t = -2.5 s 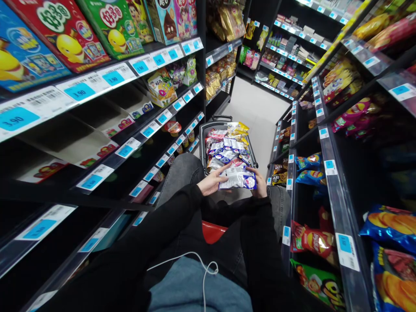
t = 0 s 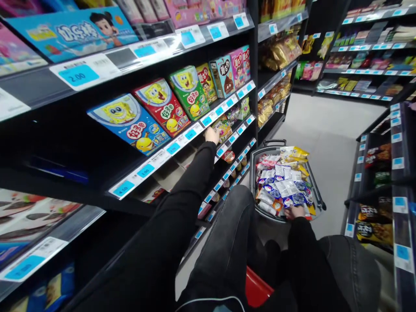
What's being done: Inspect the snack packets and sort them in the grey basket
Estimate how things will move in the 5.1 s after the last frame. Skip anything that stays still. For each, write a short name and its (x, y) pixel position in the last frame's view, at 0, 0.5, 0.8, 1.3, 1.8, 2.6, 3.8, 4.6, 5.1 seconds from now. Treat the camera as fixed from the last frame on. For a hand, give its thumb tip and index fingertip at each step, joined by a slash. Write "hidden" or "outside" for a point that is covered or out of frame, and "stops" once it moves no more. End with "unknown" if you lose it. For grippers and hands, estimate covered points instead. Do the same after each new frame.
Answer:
purple grape candy packet: (294, 200) (304, 191) hidden hidden hidden hidden hidden hidden hidden
yellow QQ candy packet: (221, 129) (252, 161) (279, 189) (290, 225) (280, 220) (277, 222) (282, 227) (279, 242) (283, 221)
right hand: (289, 200)/(290, 199) (296, 193)/(299, 193) (297, 193)/(283, 183) (300, 227)/(300, 208) (291, 238)/(305, 205) (291, 223)/(294, 226) (306, 227)/(308, 222) (304, 236)/(300, 231) (291, 224)/(293, 214)

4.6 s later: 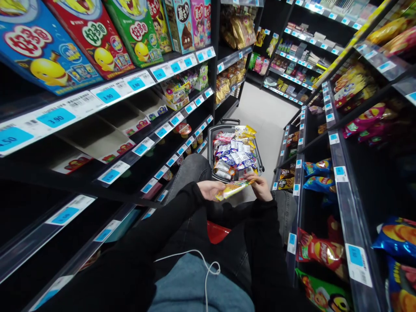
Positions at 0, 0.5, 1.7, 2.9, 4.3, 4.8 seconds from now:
yellow QQ candy packet: (233, 189) (236, 176) (244, 183) (234, 177) stops
left hand: (227, 187)/(233, 190) (234, 187)/(234, 175) (233, 179)/(246, 189) (232, 181)/(231, 172) (223, 166)/(224, 167) (221, 163)/(229, 167)
right hand: (250, 180)/(247, 178) (242, 175)/(243, 170) (258, 176)/(260, 174) (247, 178)/(249, 169) (245, 175)/(244, 172) (245, 177)/(242, 175)

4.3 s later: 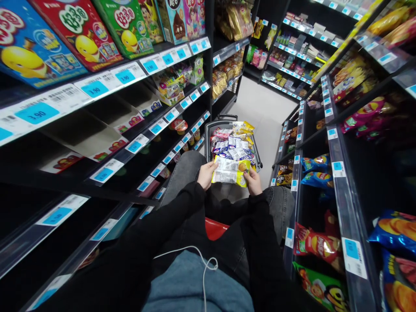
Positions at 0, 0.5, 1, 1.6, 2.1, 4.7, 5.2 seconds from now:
yellow QQ candy packet: (231, 172) (230, 173) (233, 175) (231, 184) (228, 171) hidden hidden
left hand: (220, 163)/(221, 165) (217, 160)/(227, 165) (229, 176)/(226, 165) (227, 182)/(221, 170) (225, 182)/(226, 176) unknown
right hand: (242, 172)/(241, 169) (242, 174)/(239, 172) (253, 169)/(249, 164) (238, 182)/(240, 179) (233, 171)/(235, 168) unknown

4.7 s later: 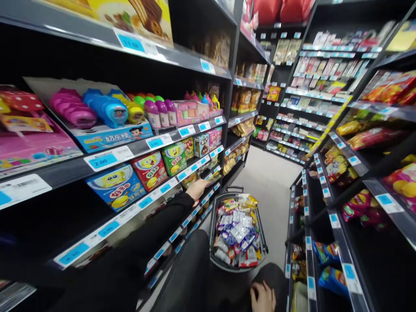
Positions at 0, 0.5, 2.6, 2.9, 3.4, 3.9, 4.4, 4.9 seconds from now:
yellow QQ candy packet: hidden (236, 274) (232, 288) (231, 289) (241, 272) (241, 287) (242, 296) (240, 294)

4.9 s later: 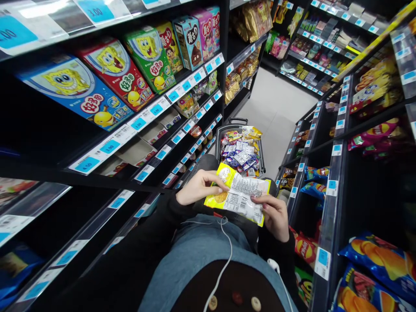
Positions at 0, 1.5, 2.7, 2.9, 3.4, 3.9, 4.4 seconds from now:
yellow QQ candy packet: (239, 194) (227, 184) (243, 179) (243, 180) (241, 186) stops
left hand: (227, 192)/(227, 192) (214, 184)/(242, 182) (231, 178)/(232, 178) (230, 179)/(232, 178) (225, 181)/(232, 175) (228, 190)/(230, 172) (231, 191)/(230, 184)
right hand: (257, 203)/(252, 202) (258, 180)/(260, 162) (260, 179)/(259, 174) (260, 180)/(259, 175) (261, 193)/(256, 195) (270, 197)/(264, 186) (253, 197)/(251, 192)

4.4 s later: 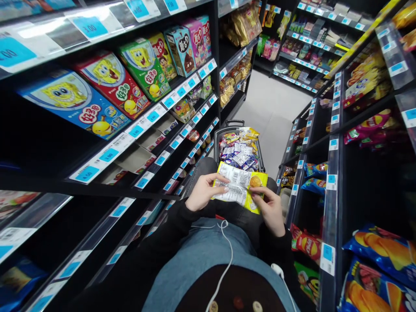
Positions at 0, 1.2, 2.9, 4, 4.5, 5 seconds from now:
yellow QQ candy packet: (239, 186) (232, 207) hidden hidden hidden hidden
yellow QQ candy packet: hidden hidden (183, 110) (233, 213) (230, 200) (225, 191)
left hand: (229, 190)/(228, 183) (219, 200)/(222, 186) (177, 109)/(179, 107) (217, 223)/(222, 196) (225, 199)/(228, 194) (223, 188)/(226, 188)
right hand: (252, 195)/(249, 191) (247, 210)/(247, 197) (240, 193)/(238, 194) (241, 223)/(235, 205) (237, 203)/(236, 195) (231, 195)/(230, 190)

